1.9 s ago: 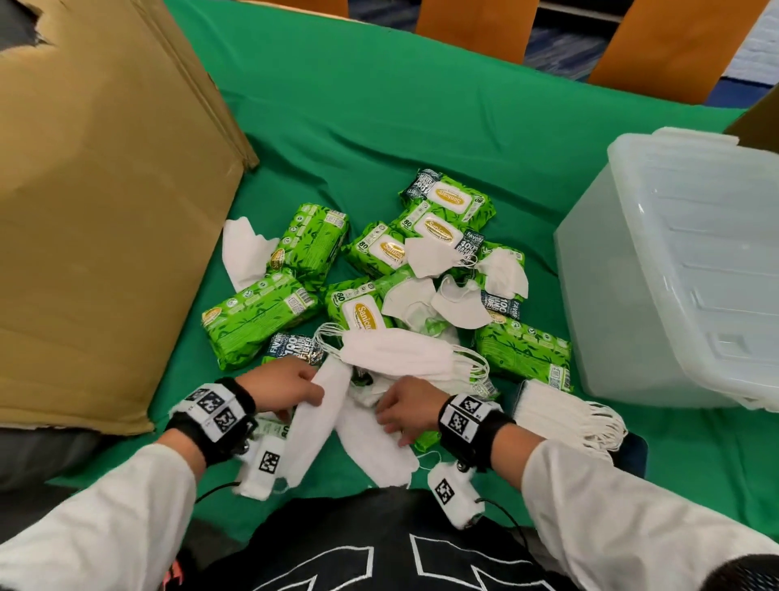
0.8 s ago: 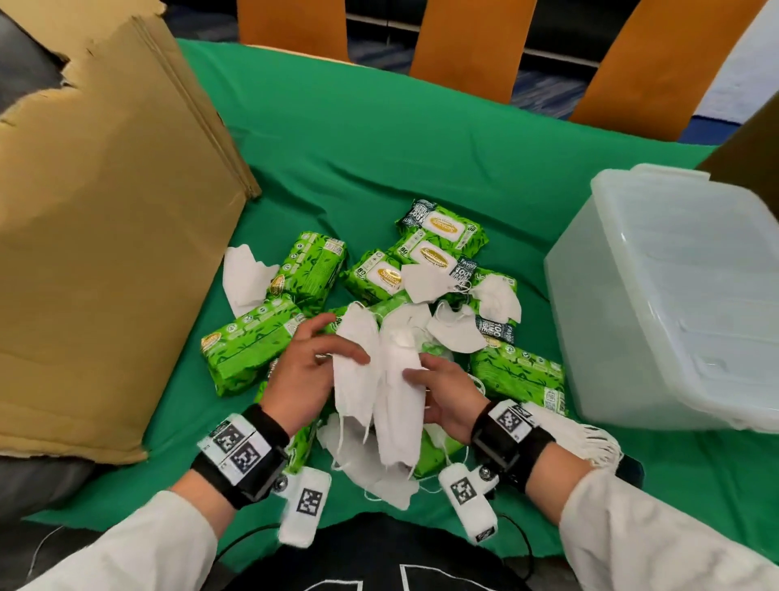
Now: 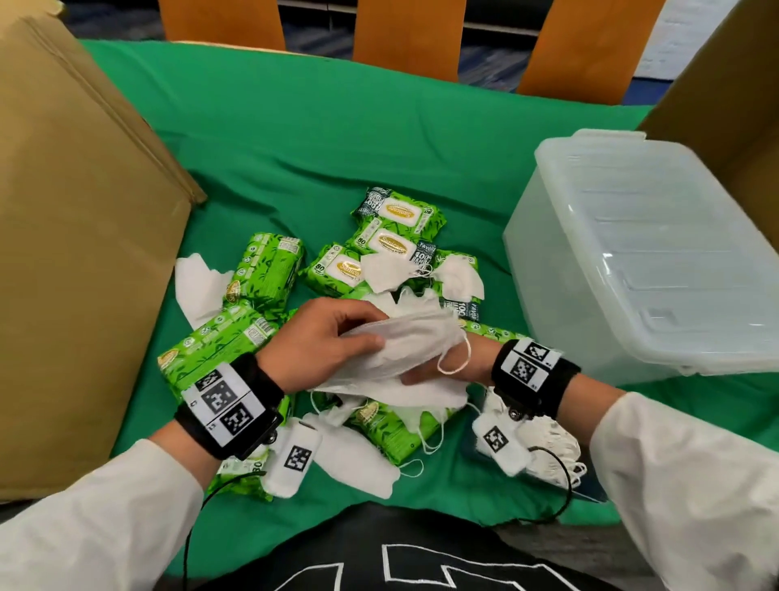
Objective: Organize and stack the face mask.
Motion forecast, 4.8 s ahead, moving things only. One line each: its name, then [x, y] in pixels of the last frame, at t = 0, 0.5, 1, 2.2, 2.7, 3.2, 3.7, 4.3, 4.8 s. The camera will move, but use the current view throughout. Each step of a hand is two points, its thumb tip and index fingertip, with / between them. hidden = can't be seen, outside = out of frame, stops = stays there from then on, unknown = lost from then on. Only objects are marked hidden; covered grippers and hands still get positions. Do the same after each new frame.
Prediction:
white fish-shaped face mask: [396, 341] [389, 380] [364, 381] [439, 374] [451, 354] [388, 334] [358, 365] [360, 370] hidden
white fish-shaped face mask: [392, 357] [391, 388] [364, 388] [439, 377] [451, 357] [388, 336] [358, 368] hidden hidden
small stack of white face masks: [408, 392] [408, 392] [408, 392] [408, 392] [408, 392] [408, 392] [408, 392] [408, 392] [362, 372]
left hand: [380, 341]/[390, 331] [381, 371]/[387, 354] [355, 376]/[362, 361] [367, 387]/[379, 363] [411, 396]/[407, 397] [263, 316]/[261, 328] [262, 344]/[262, 355] [302, 358]/[276, 329] [344, 394]/[344, 355]
right hand: [405, 380]/[390, 349] [401, 347]/[412, 372] [406, 377]/[415, 377] [474, 324]/[471, 327] [504, 293]/[496, 298] [490, 313]/[485, 313] [447, 351]/[445, 356] [420, 351]/[430, 325] [384, 402]/[379, 353]

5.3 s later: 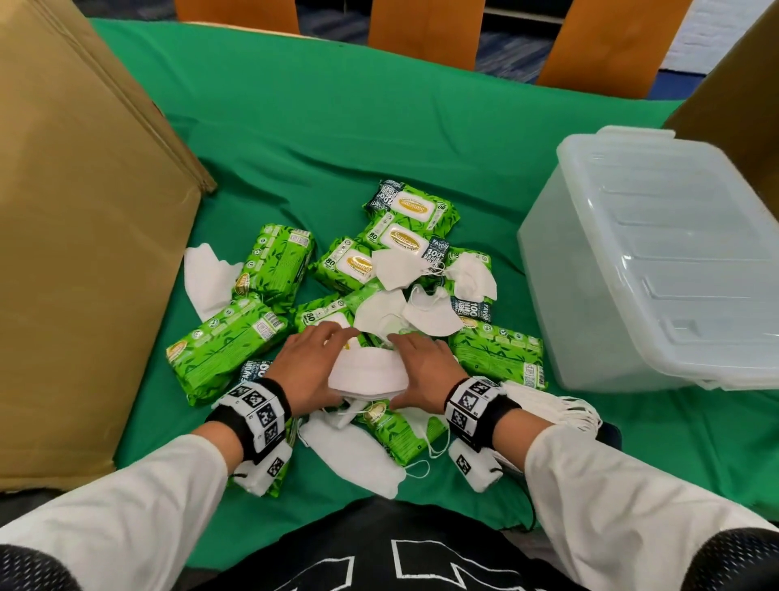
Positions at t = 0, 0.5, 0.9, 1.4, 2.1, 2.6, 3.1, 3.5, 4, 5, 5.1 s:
white fish-shaped face mask: [353, 456] [353, 456] [349, 475] [350, 394] [392, 301] [381, 300] [390, 323] [406, 331] [405, 309] [407, 314] [414, 315]
white fish-shaped face mask: [206, 281] [206, 281] [206, 281] [206, 281] [206, 274] [217, 256] [273, 251] [268, 246] [346, 270] [389, 323] [398, 323]
white folded cone mask: [230, 274] [230, 274] [230, 274] [230, 274] [229, 275] [234, 260] [295, 253] [282, 257] stops
left hand: [339, 398]/[351, 337] [306, 444]/[328, 434] [296, 450]/[313, 439] [309, 351]/[318, 350] [197, 295]/[191, 299] [229, 292]/[215, 289] [254, 256]/[238, 247] [249, 273]/[239, 257] [305, 288]/[305, 270] [357, 339]/[346, 337] [365, 344]/[357, 342]
right hand: [387, 404]/[391, 335] [391, 431]/[392, 424] [379, 434]/[377, 428] [368, 385]/[368, 387] [423, 321]/[421, 314] [417, 327]/[412, 322] [418, 352]/[415, 333] [435, 351]/[435, 336] [430, 332]/[432, 325] [413, 330]/[402, 333] [409, 331]/[402, 330]

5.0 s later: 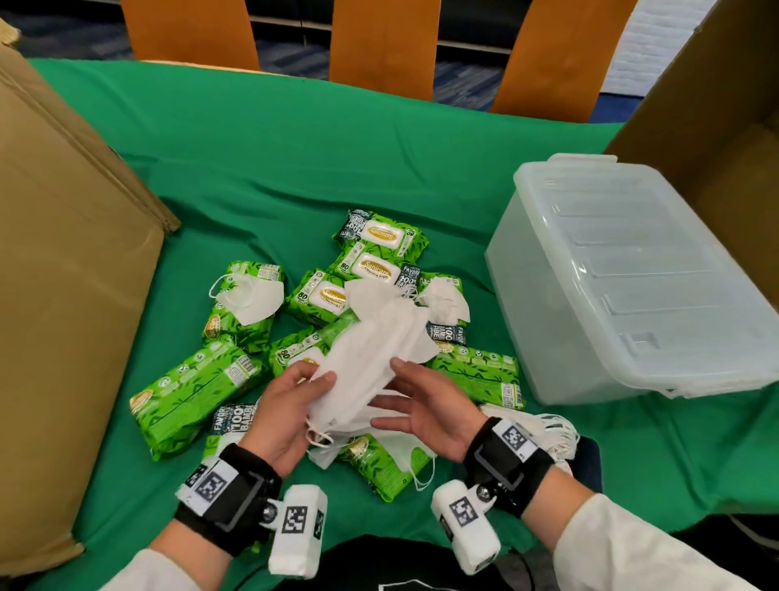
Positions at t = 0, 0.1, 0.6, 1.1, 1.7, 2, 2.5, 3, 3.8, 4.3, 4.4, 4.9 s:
white fish-shaped face mask: [380, 359] [387, 359] [396, 406] [378, 398] [371, 372] [385, 345] [352, 404] hidden hidden hidden hidden hidden
white fish-shaped face mask: [365, 359] [375, 359] [384, 414] [374, 396] [371, 369] [385, 343] [352, 402] [350, 401] hidden hidden hidden hidden
small stack of white face masks: [359, 424] [359, 424] [359, 424] [359, 424] [359, 424] [359, 424] [359, 424] [359, 424] [353, 411] [356, 397] [358, 392] [341, 370]
left hand: [333, 378]/[322, 377] [342, 382]/[333, 381] [365, 386]/[364, 371] [354, 369]/[346, 365] [274, 374]/[272, 372] [231, 332]/[232, 334] [255, 390]/[257, 390] [261, 384]/[251, 372] [335, 443]/[339, 389] [331, 429]/[348, 374] [332, 425]/[344, 369] [305, 423]/[314, 383]
right hand: [390, 365]/[378, 368] [385, 366]/[379, 364] [397, 385]/[394, 390] [396, 418]/[389, 397] [471, 353]/[461, 358] [508, 324]/[518, 336] [438, 380]/[439, 387] [434, 372]/[442, 376] [369, 443]/[363, 383] [381, 429]/[367, 372] [390, 420]/[373, 365] [383, 377]/[389, 367]

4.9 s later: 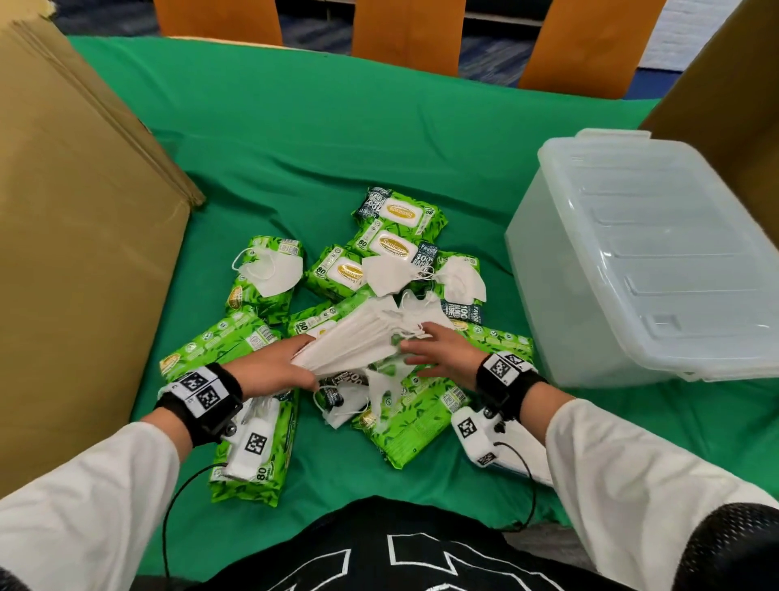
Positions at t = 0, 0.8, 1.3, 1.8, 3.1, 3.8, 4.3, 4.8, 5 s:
small stack of white face masks: [355, 339] [354, 312] [381, 350] [394, 358] [389, 359] [359, 394] [340, 418] [323, 395] [326, 384]
left hand: [320, 388]/[330, 353] [348, 377]/[346, 328] [377, 407]/[361, 345] [387, 406]/[374, 340] [382, 412]/[369, 346] [368, 393]/[368, 371] [354, 416]/[358, 388] [341, 398]/[345, 383] [350, 388]/[350, 369]
right hand: [397, 350]/[403, 341] [355, 327]/[355, 324] [372, 316]/[374, 317] [388, 307]/[398, 302] [396, 304]/[398, 306] [399, 312]/[394, 323] [415, 353]/[410, 347] [399, 351]/[393, 374] [395, 350]/[384, 353]

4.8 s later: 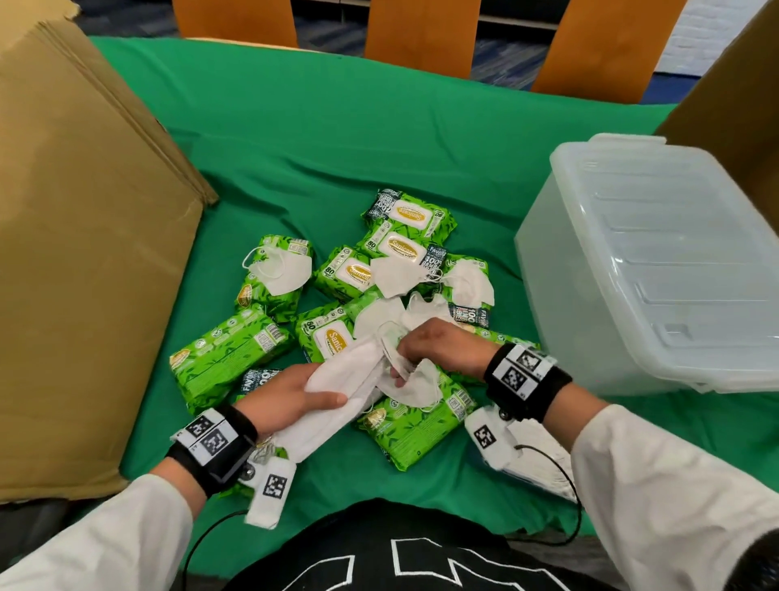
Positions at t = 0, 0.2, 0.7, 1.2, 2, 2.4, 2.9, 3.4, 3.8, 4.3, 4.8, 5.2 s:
small stack of white face masks: [333, 395] [339, 386] [360, 357] [371, 354] [360, 335] [356, 329] [381, 309] [398, 324] [418, 330] [450, 328] [443, 335] [432, 347]
left hand: [347, 398]/[351, 383] [356, 388]/[357, 370] [369, 368]/[364, 342] [383, 360]/[386, 337] [365, 347]/[359, 323] [361, 339]/[353, 317] [374, 339]/[371, 305] [399, 349]/[409, 314] [417, 359]/[418, 324] [361, 364]/[355, 365] [380, 373]/[406, 368] [396, 392]/[408, 393]
right hand: [406, 353]/[400, 375] [402, 351]/[391, 355] [403, 309]/[398, 312] [417, 277]/[386, 287] [401, 308]/[409, 296] [405, 310]/[407, 309] [444, 260]/[435, 268] [395, 306]/[396, 280] [419, 298]/[418, 285] [466, 298]/[473, 286] [451, 309]/[453, 302] [442, 318]/[444, 311]

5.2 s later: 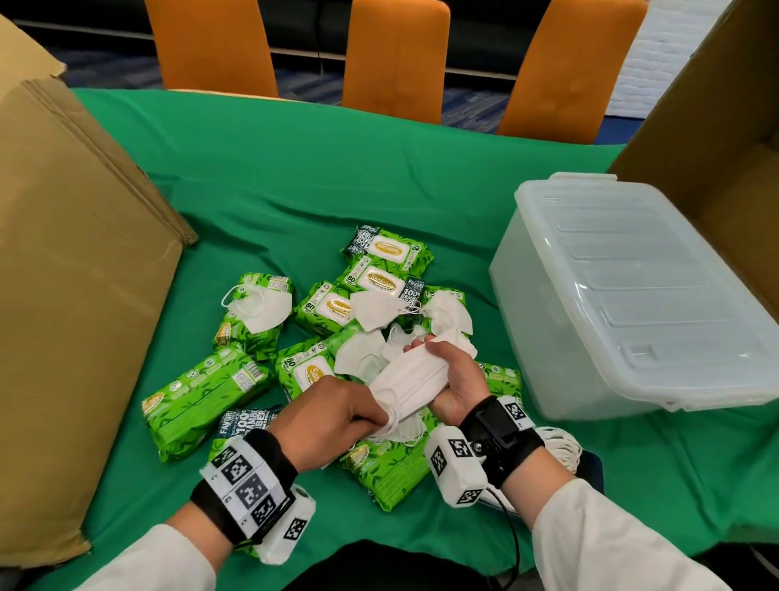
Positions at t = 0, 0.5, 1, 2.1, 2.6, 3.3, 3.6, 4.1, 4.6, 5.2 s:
small stack of white face masks: [411, 378] [397, 381] [396, 384] [477, 402] [487, 398] [497, 384] [466, 356] [509, 372] [534, 403] [520, 395]
thick stack of white face masks: [536, 463] [536, 463] [536, 463] [536, 463] [536, 463] [536, 463] [517, 474] [511, 484] [507, 491] [510, 495]
left hand: [376, 425]/[388, 426] [373, 436]/[368, 348] [379, 451]/[386, 424] [482, 468]/[482, 420] [506, 460]/[506, 416] [506, 444]/[503, 408] [477, 404]/[465, 367] [503, 414]/[493, 381] [521, 438]/[516, 406] [512, 438]/[502, 412]
right hand: [420, 349]/[421, 342] [408, 345]/[407, 339] [387, 363]/[385, 352] [474, 471]/[478, 407] [497, 473]/[489, 409] [519, 461]/[519, 407] [513, 534]/[518, 433] [521, 535]/[514, 453] [520, 528]/[499, 447] [524, 532]/[498, 448]

